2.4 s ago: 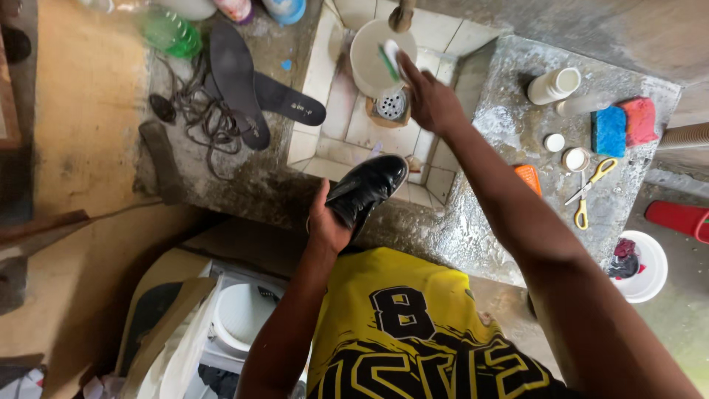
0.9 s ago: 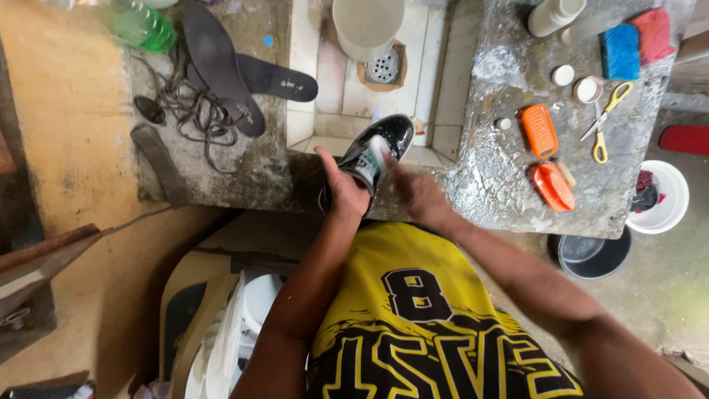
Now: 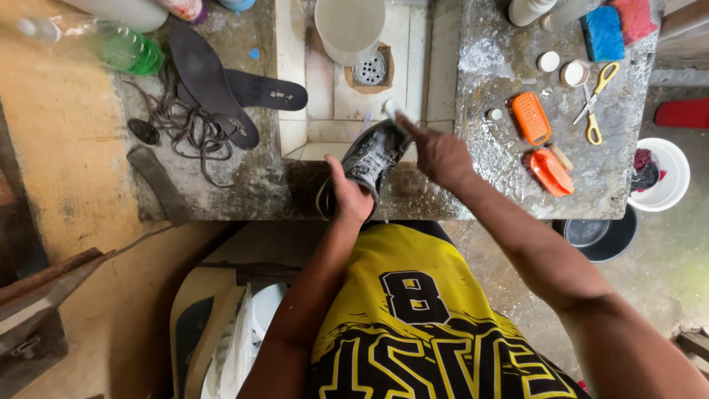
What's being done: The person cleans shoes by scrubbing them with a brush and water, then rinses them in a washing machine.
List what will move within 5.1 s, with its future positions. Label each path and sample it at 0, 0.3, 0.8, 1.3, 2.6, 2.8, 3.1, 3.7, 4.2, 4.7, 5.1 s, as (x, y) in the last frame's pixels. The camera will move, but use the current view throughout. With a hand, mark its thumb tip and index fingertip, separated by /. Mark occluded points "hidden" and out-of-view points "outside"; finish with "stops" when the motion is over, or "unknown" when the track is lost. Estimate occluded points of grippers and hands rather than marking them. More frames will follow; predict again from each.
black sneaker with white sole: (367, 163) (333, 190) (331, 206) (338, 205) (337, 175) (338, 175) (348, 173) stops
green and white scrub brush: (398, 116) (387, 140) (378, 161) (364, 179) (428, 145) (419, 142) (415, 138) (448, 142) (492, 147) (485, 139) (491, 146)
left hand: (330, 161)/(363, 149) (373, 206)/(365, 184) (398, 231)/(370, 186) (398, 232)/(372, 198) (269, 167)/(320, 157) (284, 166)/(329, 161) (325, 193)/(313, 200) (419, 104)/(420, 106) (432, 60)/(429, 59) (481, 90)/(477, 95) (452, 50)/(440, 55)
right hand: (415, 150)/(399, 124) (412, 174)/(396, 156) (396, 199)/(385, 166) (398, 196)/(385, 165) (443, 152)/(425, 141) (432, 152)/(416, 138) (429, 162)/(418, 137) (461, 167)/(449, 141) (502, 167)/(487, 146) (499, 159)/(483, 139) (506, 166)/(488, 146)

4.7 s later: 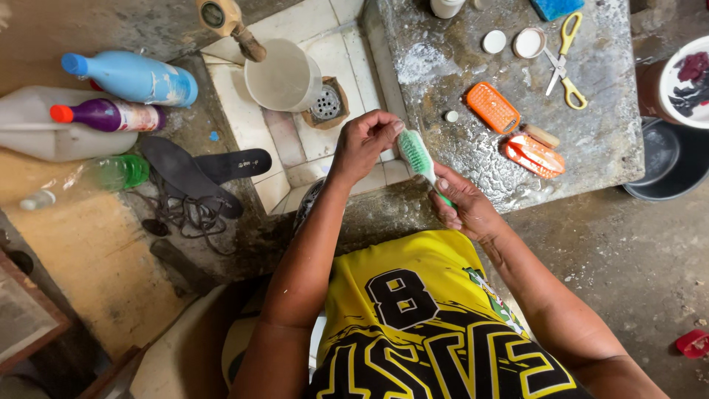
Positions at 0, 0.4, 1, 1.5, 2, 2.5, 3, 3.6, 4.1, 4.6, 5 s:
black sneaker with white sole: (307, 208) (307, 208) (307, 208) (307, 208) (307, 208) (307, 208) (307, 208) (323, 221) (322, 192) (338, 187) (348, 186)
green and white scrub brush: (423, 165) (434, 168) (435, 155) (429, 157) (431, 160) (429, 168) (350, 142) (324, 113) (319, 184) (332, 142) (342, 177)
left hand: (399, 125)/(401, 126) (369, 86)/(362, 93) (392, 108)/(397, 108) (359, 93)/(363, 97) (388, 117)/(382, 112) (343, 132)/(337, 135) (280, 277)/(290, 276) (253, 240)/(293, 215) (255, 214)/(294, 185) (282, 202)/(326, 189) (296, 203)/(340, 180)
right hand: (441, 183)/(424, 164) (453, 186)/(433, 167) (455, 171)/(432, 154) (450, 174)/(431, 159) (452, 177)/(434, 160) (450, 186)/(433, 170) (377, 163)/(360, 139) (342, 138)/(329, 107) (351, 216)/(317, 205) (380, 161)/(351, 146) (372, 201)/(352, 188)

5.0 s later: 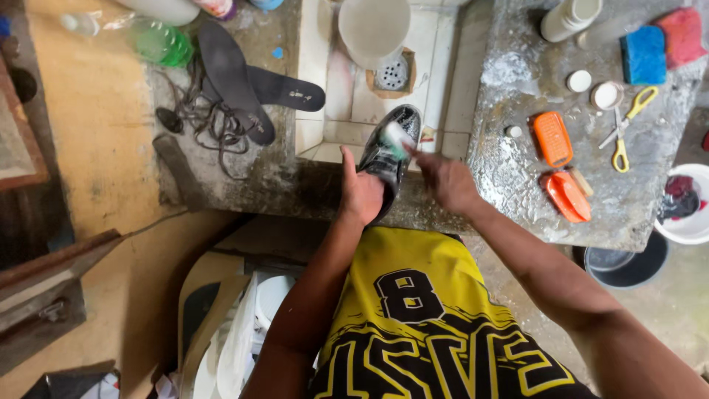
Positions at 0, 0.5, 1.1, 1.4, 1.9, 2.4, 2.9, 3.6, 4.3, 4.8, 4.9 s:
black sneaker with white sole: (387, 158) (383, 162) (393, 149) (391, 147) (393, 155) (398, 154) (361, 164) (355, 210) (344, 212) (336, 215) (336, 211)
green and white scrub brush: (401, 142) (396, 171) (405, 181) (408, 170) (406, 154) (429, 106) (404, 55) (334, 212) (347, 157) (330, 173) (337, 116)
left hand: (344, 150)/(390, 147) (355, 156)/(395, 146) (355, 154)/(386, 139) (357, 149)/(390, 136) (347, 157)/(388, 157) (350, 153)/(401, 148) (346, 178)/(363, 166) (343, 232)/(338, 212) (342, 241)/(335, 212) (334, 239)/(323, 202) (326, 232)/(321, 207)
right hand: (420, 176)/(406, 156) (407, 203)/(404, 173) (413, 220)/(415, 185) (414, 208)/(413, 166) (420, 188)/(414, 151) (446, 136)/(437, 111) (414, 84)/(409, 46) (372, 191)/(328, 185) (376, 170)/(350, 150) (374, 180)/(354, 174) (360, 132)/(337, 118)

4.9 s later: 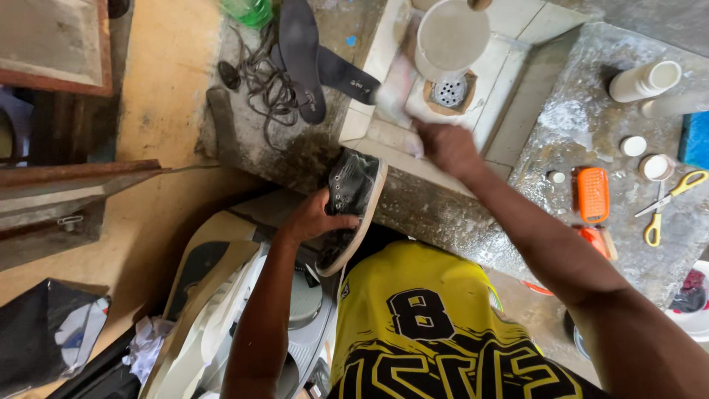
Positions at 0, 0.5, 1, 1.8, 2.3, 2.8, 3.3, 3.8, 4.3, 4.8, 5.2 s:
black sneaker with white sole: (352, 206) (363, 202) (365, 204) (357, 196) (355, 204) (351, 194) (363, 191) (363, 190) (371, 190) stops
green and white scrub brush: (397, 110) (375, 198) (388, 164) (401, 147) (364, 187) (460, 43) (418, 142) (404, 141) (445, 82) (403, 151) (438, 75)
left hand: (353, 218)/(351, 193) (336, 164)/(360, 163) (373, 209)/(376, 186) (360, 203)/(359, 182) (363, 213)/(365, 194) (322, 149)/(331, 148) (339, 134)/(354, 146) (348, 150)/(347, 152) (370, 170)/(365, 156) (379, 181)/(371, 163) (385, 175)/(377, 158)
right hand: (413, 131)/(397, 111) (405, 202)/(384, 189) (418, 190)/(392, 161) (434, 177)/(406, 143) (405, 210)/(375, 184) (476, 79)/(468, 52) (435, 177)/(420, 151) (430, 167)/(412, 147) (465, 130)/(453, 97) (438, 181)/(410, 149) (465, 121)/(452, 81)

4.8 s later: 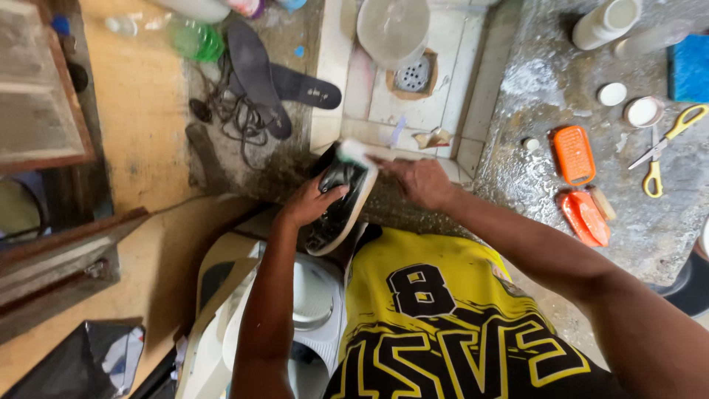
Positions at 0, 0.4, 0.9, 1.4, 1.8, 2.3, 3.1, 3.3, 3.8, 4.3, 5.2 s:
black sneaker with white sole: (341, 198) (340, 198) (356, 190) (377, 177) (392, 157) (359, 163) (396, 151) (405, 155) (361, 174) (351, 182) (357, 184)
green and white scrub brush: (359, 155) (380, 73) (393, 142) (384, 133) (405, 154) (408, 29) (458, 109) (416, 162) (391, 153) (349, 190) (388, 160)
left hand: (344, 187)/(339, 169) (348, 181)/(343, 164) (361, 192)/(349, 158) (376, 184)/(368, 163) (386, 178)/(386, 152) (348, 157)/(343, 168) (378, 111)/(390, 120) (385, 134)/(405, 132) (325, 139)/(339, 139) (293, 152)/(308, 157) (283, 161)/(326, 172)
right hand: (400, 177)/(365, 152) (417, 113)/(397, 75) (421, 169)/(399, 135) (446, 177)/(395, 138) (456, 186)/(416, 153) (420, 50)/(409, 24) (486, 145)/(470, 116) (451, 187)/(427, 160) (417, 184)/(406, 156) (385, 206)/(369, 202) (409, 202)/(392, 162)

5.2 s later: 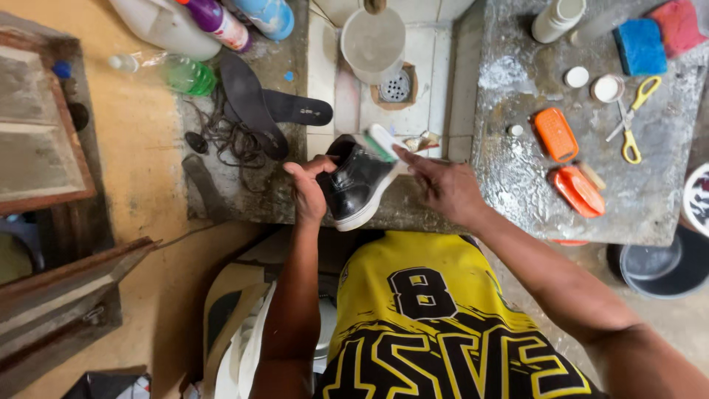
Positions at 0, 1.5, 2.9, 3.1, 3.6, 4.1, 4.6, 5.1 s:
black sneaker with white sole: (360, 181) (331, 171) (322, 170) (327, 166) (335, 161) (351, 166) (351, 185) (367, 243)
green and white scrub brush: (388, 146) (392, 127) (327, 165) (366, 99) (485, 163) (494, 160) (486, 161) (467, 190)
left hand: (286, 169)/(328, 175) (320, 188)/(303, 190) (271, 185)/(312, 167) (274, 182)/(312, 165) (283, 179)/(319, 162) (296, 182)/(339, 158) (302, 209)/(332, 182) (330, 269)/(353, 241)
right hand: (415, 183)/(392, 147) (415, 162)/(403, 131) (371, 178)/(333, 161) (387, 140)/(374, 112) (500, 188)/(498, 176) (508, 174)/(515, 158) (490, 172)/(487, 153) (431, 178)/(421, 169)

